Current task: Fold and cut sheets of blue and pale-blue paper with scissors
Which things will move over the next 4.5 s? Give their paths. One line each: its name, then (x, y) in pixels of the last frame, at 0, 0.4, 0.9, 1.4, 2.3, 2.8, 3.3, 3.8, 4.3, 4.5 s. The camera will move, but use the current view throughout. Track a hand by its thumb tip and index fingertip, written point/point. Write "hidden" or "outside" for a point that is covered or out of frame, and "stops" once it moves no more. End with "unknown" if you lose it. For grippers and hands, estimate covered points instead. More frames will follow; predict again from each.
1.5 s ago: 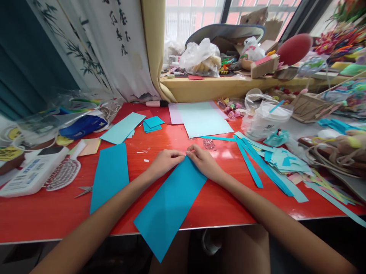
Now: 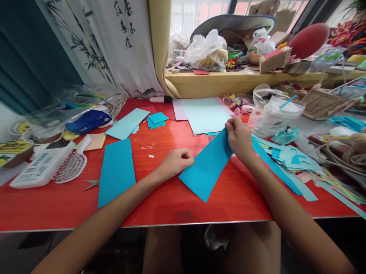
blue paper sheet with center crease: (208, 165) (211, 159) (176, 175) (173, 187) (192, 182) (203, 165) (205, 154) (174, 184) (176, 193) (183, 185)
left hand: (193, 161)/(191, 164) (190, 161)/(188, 163) (187, 162)/(187, 168) (192, 152)/(193, 154) (194, 157)/(190, 159) (189, 158)/(185, 159) (163, 171)/(157, 172) (190, 149)/(191, 149) (193, 155)/(189, 158) (192, 155)/(187, 158)
right hand: (226, 125)/(226, 127) (233, 123)/(231, 125) (201, 140)/(203, 145) (192, 148)/(195, 152) (204, 138)/(214, 145) (218, 129)/(227, 137) (222, 127)/(229, 135) (193, 146)/(202, 155) (193, 148)/(203, 156) (200, 140)/(209, 148)

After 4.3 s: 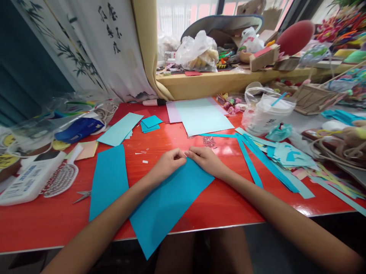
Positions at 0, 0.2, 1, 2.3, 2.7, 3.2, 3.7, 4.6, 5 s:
blue paper sheet with center crease: (170, 199) (178, 191) (192, 164) (164, 200) (179, 185) (196, 166) (196, 160) (175, 193) (189, 177)
left hand: (187, 158)/(183, 162) (185, 159)/(181, 162) (164, 160)/(158, 162) (184, 159)/(182, 164) (182, 159)/(181, 162) (179, 162)/(177, 164) (172, 154)/(173, 156) (184, 157)/(186, 160) (184, 159)/(186, 161)
right hand: (186, 151)/(197, 159) (192, 143)/(203, 151) (209, 132)/(219, 140) (184, 157)/(189, 163) (196, 143)/(199, 149) (213, 133)/(213, 135) (212, 134)/(214, 138) (189, 148)/(192, 153) (204, 136)/(208, 143)

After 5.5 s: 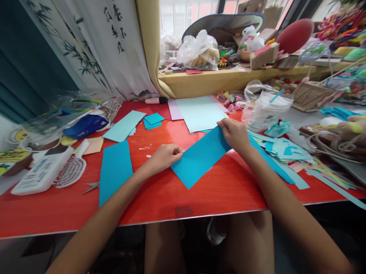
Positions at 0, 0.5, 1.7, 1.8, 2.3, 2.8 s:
blue paper sheet with center crease: (201, 156) (206, 148) (181, 169) (183, 172) (187, 189) (197, 202)
left hand: (182, 153)/(183, 157) (165, 153)/(165, 158) (187, 151)/(185, 133) (194, 163)/(188, 134) (196, 161)/(192, 134) (193, 159)/(194, 152)
right hand: (218, 123)/(222, 131) (223, 123)/(226, 127) (199, 142)/(199, 145) (197, 144)/(196, 146) (190, 151)/(201, 152) unknown

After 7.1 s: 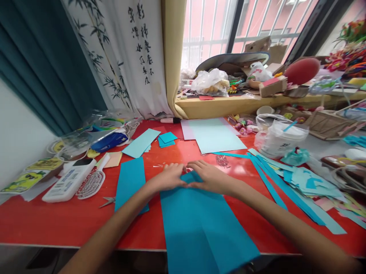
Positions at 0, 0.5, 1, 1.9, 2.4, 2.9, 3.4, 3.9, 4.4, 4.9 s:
blue paper sheet with center crease: (200, 219) (196, 209) (197, 210) (198, 215) stops
left hand: (189, 184)/(184, 173) (189, 185)/(193, 177) (189, 178)/(192, 180) stops
right hand: (189, 186)/(186, 171) (193, 182)/(193, 178) (196, 180)/(193, 182) (195, 184)/(193, 187) (195, 184)/(194, 189) (195, 181)/(193, 183) stops

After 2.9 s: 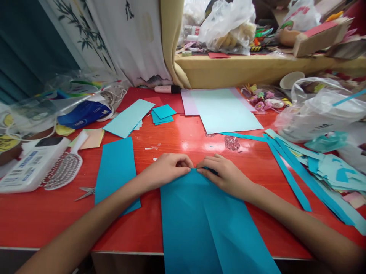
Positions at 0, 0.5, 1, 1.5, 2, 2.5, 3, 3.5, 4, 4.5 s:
left hand: (191, 170)/(194, 171) (195, 171)/(196, 172) (196, 171)/(196, 173) (196, 174)/(193, 173) (197, 176)/(194, 172) stops
right hand: (199, 171)/(196, 173) (201, 170)/(197, 174) (201, 170)/(196, 174) (201, 171)/(198, 176) (201, 171)/(198, 174) (200, 172)/(199, 176) (200, 172)/(200, 177) (201, 174)/(200, 177) (201, 172)/(206, 179) (201, 172)/(206, 180)

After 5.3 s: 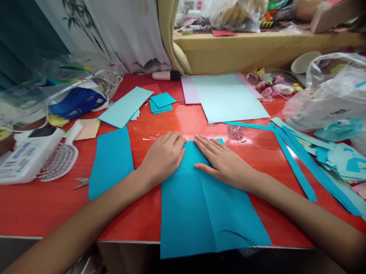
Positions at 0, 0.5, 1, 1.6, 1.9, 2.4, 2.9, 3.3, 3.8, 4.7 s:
blue paper sheet with center crease: (204, 192) (208, 191) (212, 193) (202, 176) (203, 176) (206, 177) (202, 176) (201, 170) (203, 172) (201, 171)
left hand: (187, 150)/(187, 143) (195, 165)/(193, 143) (197, 166)/(193, 144) (197, 166)/(190, 140) (199, 165)/(190, 139) (201, 164)/(190, 142) (203, 171)/(197, 143) (197, 162)/(192, 140) (198, 161)/(191, 140) (197, 164)/(191, 143)
right hand: (195, 168)/(192, 141) (199, 156)/(195, 138) (199, 156)/(195, 139) (198, 151)/(199, 133) (198, 150)/(199, 133) unknown

